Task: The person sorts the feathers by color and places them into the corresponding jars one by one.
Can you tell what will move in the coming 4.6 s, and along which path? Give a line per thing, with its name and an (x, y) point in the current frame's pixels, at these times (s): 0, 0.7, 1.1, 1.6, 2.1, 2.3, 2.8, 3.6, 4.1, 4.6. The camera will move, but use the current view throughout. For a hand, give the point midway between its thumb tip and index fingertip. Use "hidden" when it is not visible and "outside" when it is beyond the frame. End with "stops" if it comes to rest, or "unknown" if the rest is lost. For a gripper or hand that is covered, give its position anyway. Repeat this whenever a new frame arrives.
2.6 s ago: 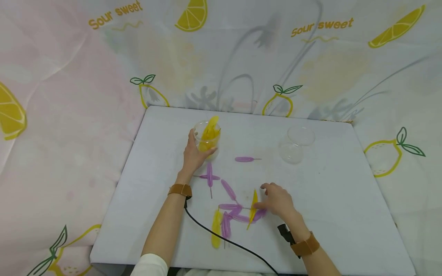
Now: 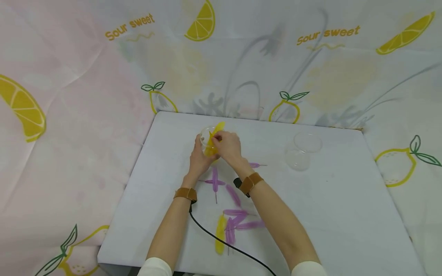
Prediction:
yellow feather: (220, 235) (220, 235) (220, 235) (220, 235) (220, 233) (218, 235) (214, 224) (225, 146) (219, 133) (214, 142)
right hand: (209, 138) (212, 140) (223, 164) (223, 209) (216, 223) (217, 225) (218, 214) (231, 143) (222, 130) (209, 141)

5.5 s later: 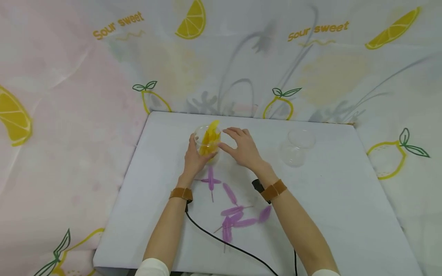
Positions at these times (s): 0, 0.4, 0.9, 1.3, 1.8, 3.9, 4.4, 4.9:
clear plastic jar: (297, 147) (297, 147) (298, 146) (297, 146) (298, 149) (302, 171) stops
purple feather: (265, 214) (265, 214) (265, 214) (265, 214) (265, 214) hidden (288, 165) (299, 167)
right hand: (217, 138) (257, 135) (301, 140) (299, 141) (300, 144) (301, 166) stops

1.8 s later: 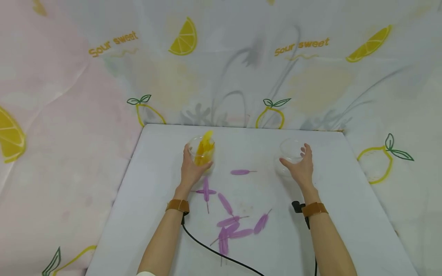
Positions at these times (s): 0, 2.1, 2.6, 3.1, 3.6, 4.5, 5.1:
clear plastic jar: (289, 156) (294, 178) stops
purple feather: (261, 223) hidden (280, 172) (291, 173) (286, 178) stops
purple feather: (240, 172) (240, 172) (240, 172) (240, 172) (240, 172) (245, 171) (258, 168)
right hand: (291, 151) (293, 173) stops

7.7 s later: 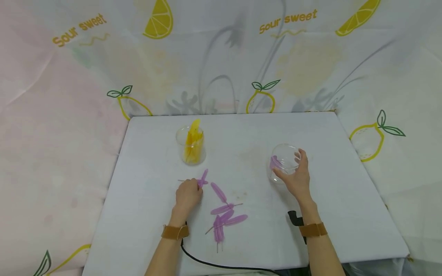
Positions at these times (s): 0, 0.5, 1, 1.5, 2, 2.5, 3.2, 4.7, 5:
purple feather: (203, 178) (253, 157) (278, 160) (281, 166) hidden hidden hidden hidden hidden
purple feather: (200, 182) (200, 182) (200, 182) (200, 182) (200, 182) (199, 181) (198, 181) (282, 165) (281, 167)
left hand: (194, 191) (241, 166) (269, 159) (276, 165) (281, 165) (219, 166) (188, 184) (279, 160) (279, 162)

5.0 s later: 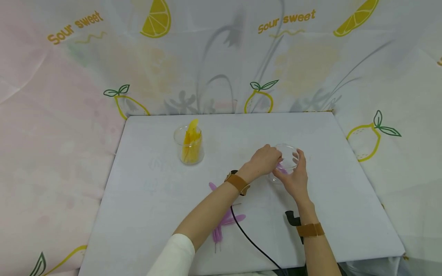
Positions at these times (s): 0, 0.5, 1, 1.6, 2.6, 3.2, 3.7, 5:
purple feather: (213, 187) (217, 191) (220, 194) (229, 184) (279, 162) hidden hidden hidden
purple feather: (220, 208) (220, 208) (220, 208) (220, 208) (220, 208) (220, 208) (220, 208) (258, 159)
left hand: (277, 162) (255, 162) (217, 195) (223, 185) (277, 157) (275, 157) (224, 196) (250, 161)

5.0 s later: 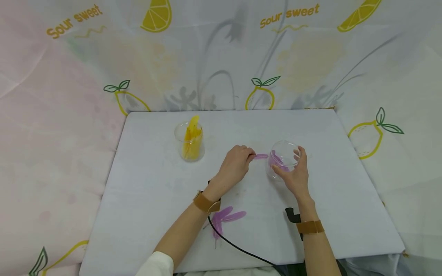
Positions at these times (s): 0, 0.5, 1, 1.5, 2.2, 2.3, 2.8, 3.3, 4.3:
purple feather: (259, 156) (279, 154) (280, 163) hidden hidden hidden hidden hidden hidden
purple feather: (225, 212) (225, 212) (225, 212) (225, 212) (225, 211) (226, 211) (233, 179) (237, 168) (282, 165)
purple feather: (235, 216) (235, 216) (235, 216) (235, 216) (236, 212) (237, 213) (241, 200) (242, 194) (242, 194)
purple feather: (217, 225) (217, 225) (217, 225) (217, 225) (218, 228) (219, 227) (228, 197) (231, 187) hidden
left hand: (251, 158) (270, 152) (277, 156) (244, 182) (215, 219) (216, 216) (224, 186) (233, 171) (276, 156)

